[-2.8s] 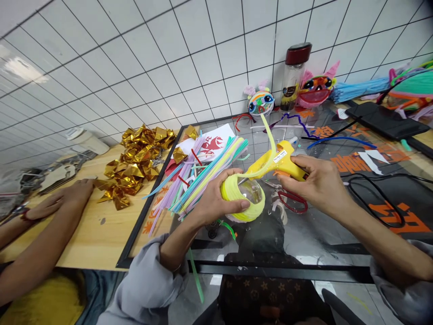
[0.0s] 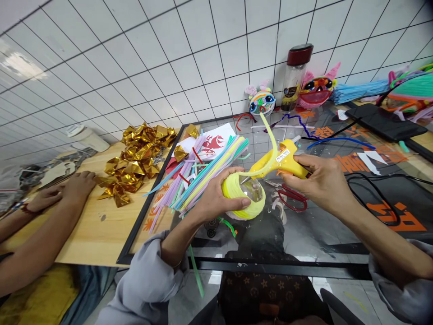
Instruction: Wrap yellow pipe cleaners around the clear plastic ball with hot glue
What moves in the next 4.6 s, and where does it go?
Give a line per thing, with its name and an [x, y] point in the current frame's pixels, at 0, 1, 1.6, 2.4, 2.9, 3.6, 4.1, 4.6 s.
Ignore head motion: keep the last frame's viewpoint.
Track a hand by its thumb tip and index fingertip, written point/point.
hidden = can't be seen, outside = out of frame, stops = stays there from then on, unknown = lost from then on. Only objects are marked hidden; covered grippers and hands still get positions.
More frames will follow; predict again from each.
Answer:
yellow hot glue gun: [281, 159] hidden [287, 154] [292, 153] stops
yellow pipe cleaner: [275, 147] [277, 147] [273, 146] [273, 143] [276, 134] [255, 144] [249, 149] [248, 150]

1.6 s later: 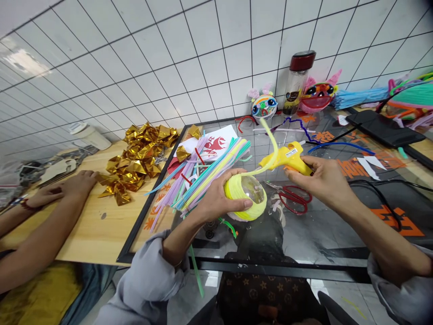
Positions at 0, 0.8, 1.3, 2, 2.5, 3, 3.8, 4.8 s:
yellow pipe cleaner: [275, 149] [276, 146] [278, 138] [258, 147] [251, 151] stops
right hand: [285, 171]/[293, 176] [284, 170]/[289, 162] [256, 175]/[258, 178] [257, 187]/[257, 191] [252, 193]/[251, 197] stops

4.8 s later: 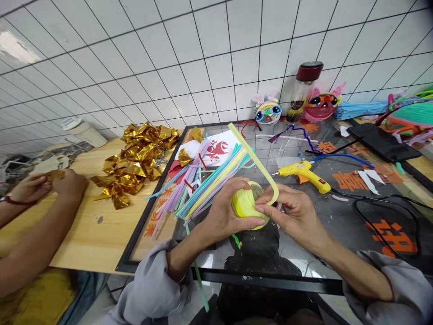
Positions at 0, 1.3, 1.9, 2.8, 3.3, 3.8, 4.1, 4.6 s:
yellow pipe cleaner: [259, 164] [259, 165] [258, 165] [256, 167] [255, 171] [253, 170] stops

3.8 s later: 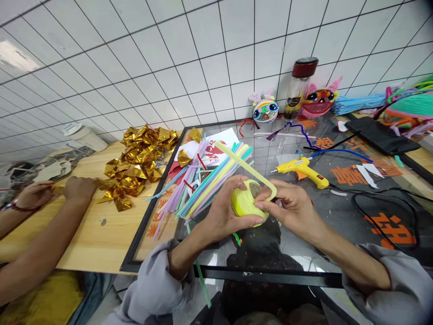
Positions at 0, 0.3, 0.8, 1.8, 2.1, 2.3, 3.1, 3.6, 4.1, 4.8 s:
yellow pipe cleaner: [250, 169] [250, 170] [248, 168] [253, 168] [252, 170] [252, 170] [289, 168] [277, 173] stops
left hand: [261, 221]/[246, 193] [261, 221]/[248, 193] [261, 221]/[250, 194] [249, 200]/[250, 194] [249, 195]/[248, 195] [251, 196]/[247, 195] [250, 196]/[246, 194] [249, 197]/[246, 194] stops

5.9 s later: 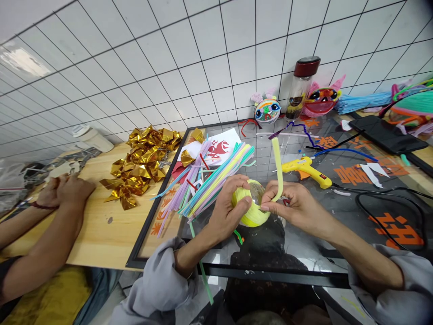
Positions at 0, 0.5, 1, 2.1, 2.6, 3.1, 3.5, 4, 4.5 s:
left hand: [248, 197]/[249, 191] [250, 197]/[249, 191] [249, 197]/[249, 192] [247, 187]/[247, 192] [241, 194]/[246, 191] stops

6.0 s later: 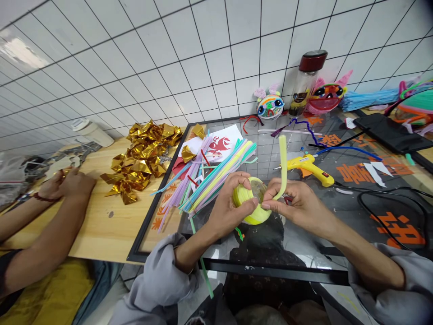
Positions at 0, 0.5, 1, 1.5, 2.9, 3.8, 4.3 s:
yellow pipe cleaner: [284, 171] [284, 171] [285, 171] [285, 170] [306, 177] [311, 183] [312, 183]
left hand: [256, 200]/[248, 193] [254, 201]/[250, 188] [257, 203]/[249, 191] [259, 212]/[250, 190] [253, 198]/[246, 187] stops
right hand: [260, 203]/[266, 208] [260, 203]/[266, 208] [261, 202]/[266, 209] [261, 201]/[267, 207] [265, 208]/[266, 203] [265, 184]/[266, 191] [279, 180]/[275, 167]

